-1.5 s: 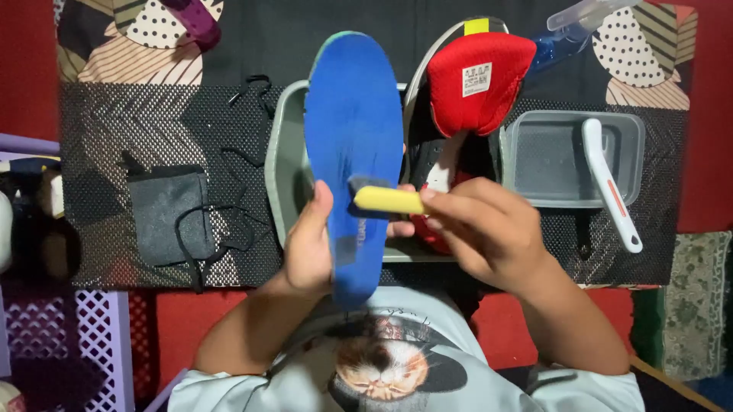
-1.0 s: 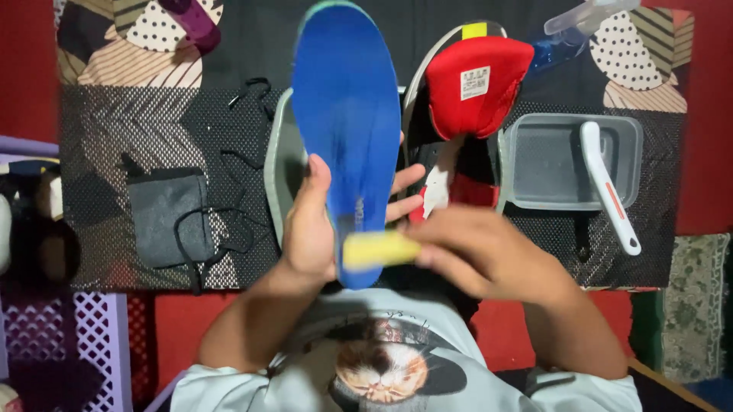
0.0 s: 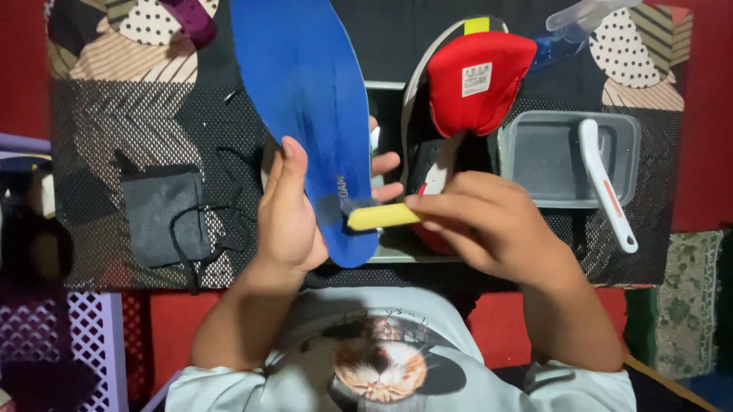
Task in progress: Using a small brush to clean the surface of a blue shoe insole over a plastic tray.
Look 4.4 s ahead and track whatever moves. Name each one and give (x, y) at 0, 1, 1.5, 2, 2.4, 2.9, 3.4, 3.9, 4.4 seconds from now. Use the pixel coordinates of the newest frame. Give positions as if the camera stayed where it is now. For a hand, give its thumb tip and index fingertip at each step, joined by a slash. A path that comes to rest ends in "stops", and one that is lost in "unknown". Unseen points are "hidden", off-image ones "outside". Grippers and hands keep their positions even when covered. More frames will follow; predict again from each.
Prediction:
blue shoe insole: (317, 114) (340, 125) (338, 122) (308, 118) (373, 165) (382, 175) (359, 183) (348, 183) (379, 215)
small yellow brush: (401, 214) (402, 212) (389, 236) (397, 291) (464, 138) (402, 240) (447, 168) (424, 153) (403, 192)
left hand: (290, 143)/(343, 115) (306, 149)/(360, 123) (303, 146)/(370, 124) (273, 135)/(334, 108) (337, 181)/(400, 180) (330, 184)/(400, 202) (321, 187)/(383, 195) (314, 197)/(367, 186) (324, 205)/(384, 183)
right hand: (429, 222)/(410, 202) (427, 218)/(415, 204) (406, 244)/(394, 230) (418, 288)/(405, 284) (483, 161)/(489, 140) (421, 240)/(412, 243) (461, 196)/(456, 170) (448, 199)/(439, 165) (429, 209)/(419, 198)

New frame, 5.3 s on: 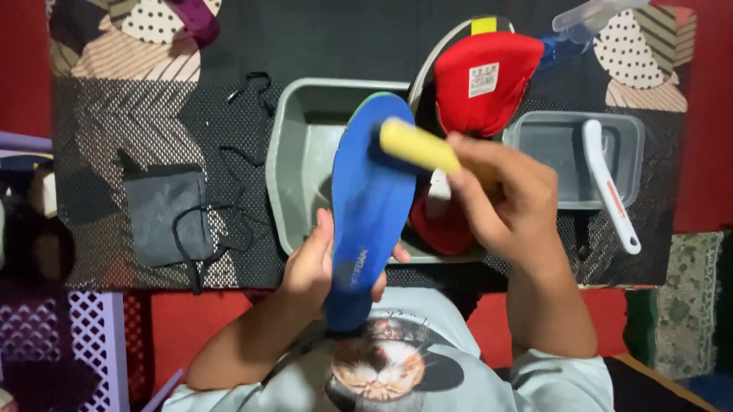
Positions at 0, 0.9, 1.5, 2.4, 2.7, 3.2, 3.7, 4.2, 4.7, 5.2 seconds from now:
blue shoe insole: (370, 206) (353, 206) (359, 219) (364, 214) (362, 224) (344, 201) (345, 196) (335, 169) (314, 136) (304, 122)
small yellow brush: (440, 156) (430, 186) (402, 162) (392, 235) (389, 209) (375, 279) (380, 273) (396, 283) (379, 274) (403, 263)
left hand: (324, 216)/(386, 217) (305, 191)/(376, 194) (315, 194)/(375, 199) (313, 204)/(383, 221) (320, 202)/(384, 212) (298, 178)/(373, 178) (306, 179)/(359, 175) (312, 169)/(329, 144) (289, 164)/(321, 146) (281, 156)/(314, 137)
right hand: (452, 176)/(444, 145) (458, 205)/(427, 188) (420, 189)/(414, 151) (416, 242)/(390, 219) (413, 219)/(390, 193) (402, 283)/(367, 264) (404, 281)/(374, 263) (419, 293)/(386, 275) (397, 293)/(373, 265) (426, 278)/(401, 248)

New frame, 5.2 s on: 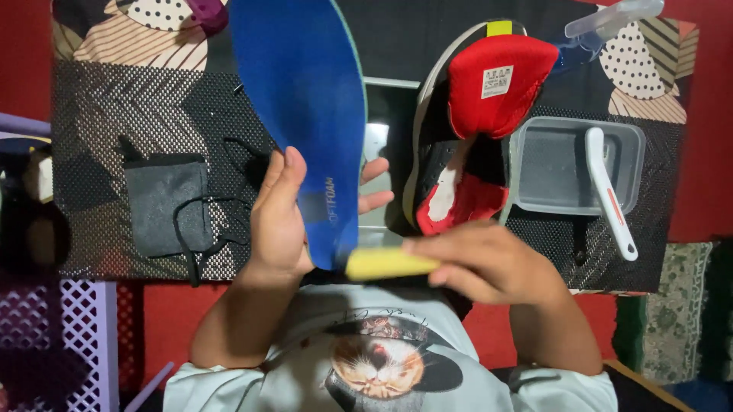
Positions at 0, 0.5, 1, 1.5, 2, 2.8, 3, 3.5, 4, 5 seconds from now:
blue shoe insole: (316, 117) (263, 106) (237, 126) (260, 133) (251, 128) (178, 109) (250, 107) (350, 130) (331, 97) (342, 121)
small yellow brush: (410, 262) (378, 254) (395, 283) (387, 262) (395, 241) (394, 267) (365, 257) (407, 225) (422, 223) (410, 216)
left hand: (292, 149)/(325, 132) (263, 154)/(298, 129) (250, 173)/(258, 136) (259, 167)/(277, 141) (252, 165)/(268, 127) (216, 164)/(230, 128) (261, 166)/(276, 137) (316, 169)/(369, 154) (298, 134)/(330, 120) (332, 143)/(347, 120)
right hand: (432, 278)/(409, 246) (398, 279)/(383, 245) (409, 303)/(406, 269) (403, 286)/(406, 256) (407, 267)/(413, 236) (401, 282)/(397, 249) (384, 284)/(374, 253) (442, 234)/(423, 216) (456, 224)/(454, 213) (420, 214)/(436, 204)

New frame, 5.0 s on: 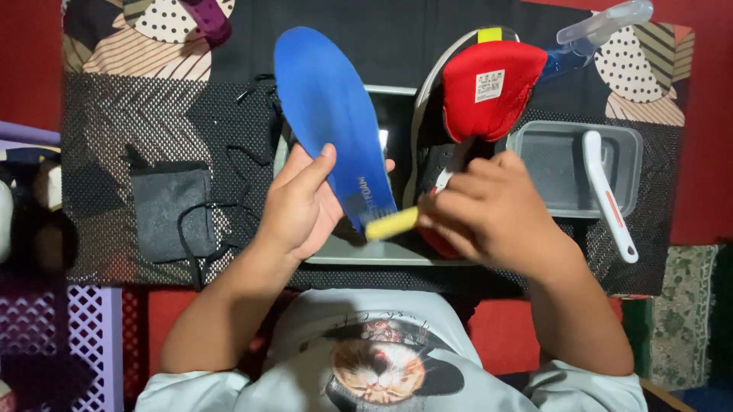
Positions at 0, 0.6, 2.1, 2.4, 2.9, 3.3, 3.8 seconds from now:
blue shoe insole: (340, 128) (325, 115) (336, 116) (316, 107) (342, 116) (328, 107) (324, 102)
small yellow brush: (408, 220) (402, 241) (415, 194) (390, 224) (404, 197) (417, 214) (414, 209)
left hand: (331, 149)/(346, 127) (326, 142)/(331, 111) (313, 136)/(358, 123) (292, 131)/(342, 123) (323, 144)/(362, 130) (315, 134)/(341, 120) (311, 134)/(333, 119)
right hand: (417, 218)/(433, 207) (414, 234)/(426, 230) (448, 197)/(422, 182) (416, 231)/(393, 216) (441, 191)/(411, 184) (448, 213)/(424, 202) (459, 202)/(423, 197)

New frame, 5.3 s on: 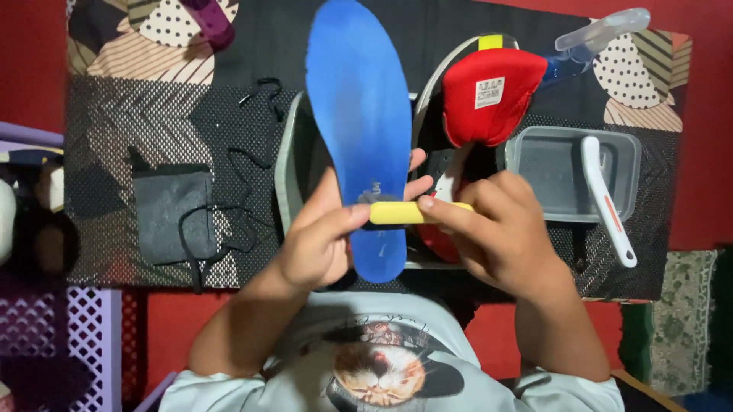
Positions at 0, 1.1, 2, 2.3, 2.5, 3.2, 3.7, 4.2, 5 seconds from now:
blue shoe insole: (365, 137) (361, 122) (355, 117) (347, 116) (331, 110) (349, 128) (339, 120) (338, 116) (351, 110)
small yellow brush: (417, 213) (424, 211) (402, 220) (409, 225) (396, 250) (404, 231) (395, 261) (397, 241) (406, 220)
left hand: (367, 209)/(384, 147) (340, 163)/(371, 144) (338, 161)/(365, 147) (331, 157)/(357, 145) (317, 151)/(350, 131) (330, 161)/(361, 143) (309, 156)/(371, 146) (307, 152)/(370, 138) (318, 147)/(376, 132)
right hand: (450, 223)/(426, 205) (454, 218)/(431, 201) (428, 232)/(406, 210) (435, 237)/(414, 215) (421, 256)/(397, 236) (431, 243)/(409, 222) (420, 267)/(391, 245) (425, 251)/(400, 230) (430, 233)/(411, 212)

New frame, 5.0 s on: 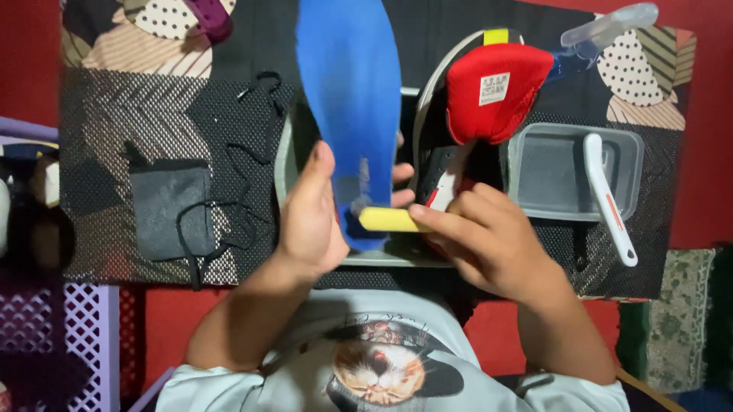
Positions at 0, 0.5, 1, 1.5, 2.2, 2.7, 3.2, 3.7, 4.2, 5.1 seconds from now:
blue shoe insole: (356, 108) (348, 109) (305, 103) (338, 109) (338, 107) (351, 106) (332, 106) (361, 119) (373, 132) (367, 127)
small yellow brush: (410, 220) (387, 238) (398, 264) (416, 228) (420, 217) (411, 265) (414, 235) (412, 257) (419, 236) (412, 221)
left hand: (323, 145)/(381, 131) (325, 151)/(356, 146) (290, 138)/(302, 109) (336, 160)/(338, 119) (337, 159)/(341, 120) (346, 163)/(351, 126) (333, 158)/(332, 117) (354, 166)/(358, 131) (366, 177)/(371, 140) (356, 172)/(387, 155)
right hand: (434, 233)/(415, 212) (413, 253)/(388, 228) (425, 273)/(396, 250) (442, 241)/(422, 220) (447, 233)/(425, 207) (434, 272)/(406, 249) (442, 253)/(420, 228) (434, 269)/(408, 246) (444, 256)/(425, 227) (438, 224)/(419, 211)

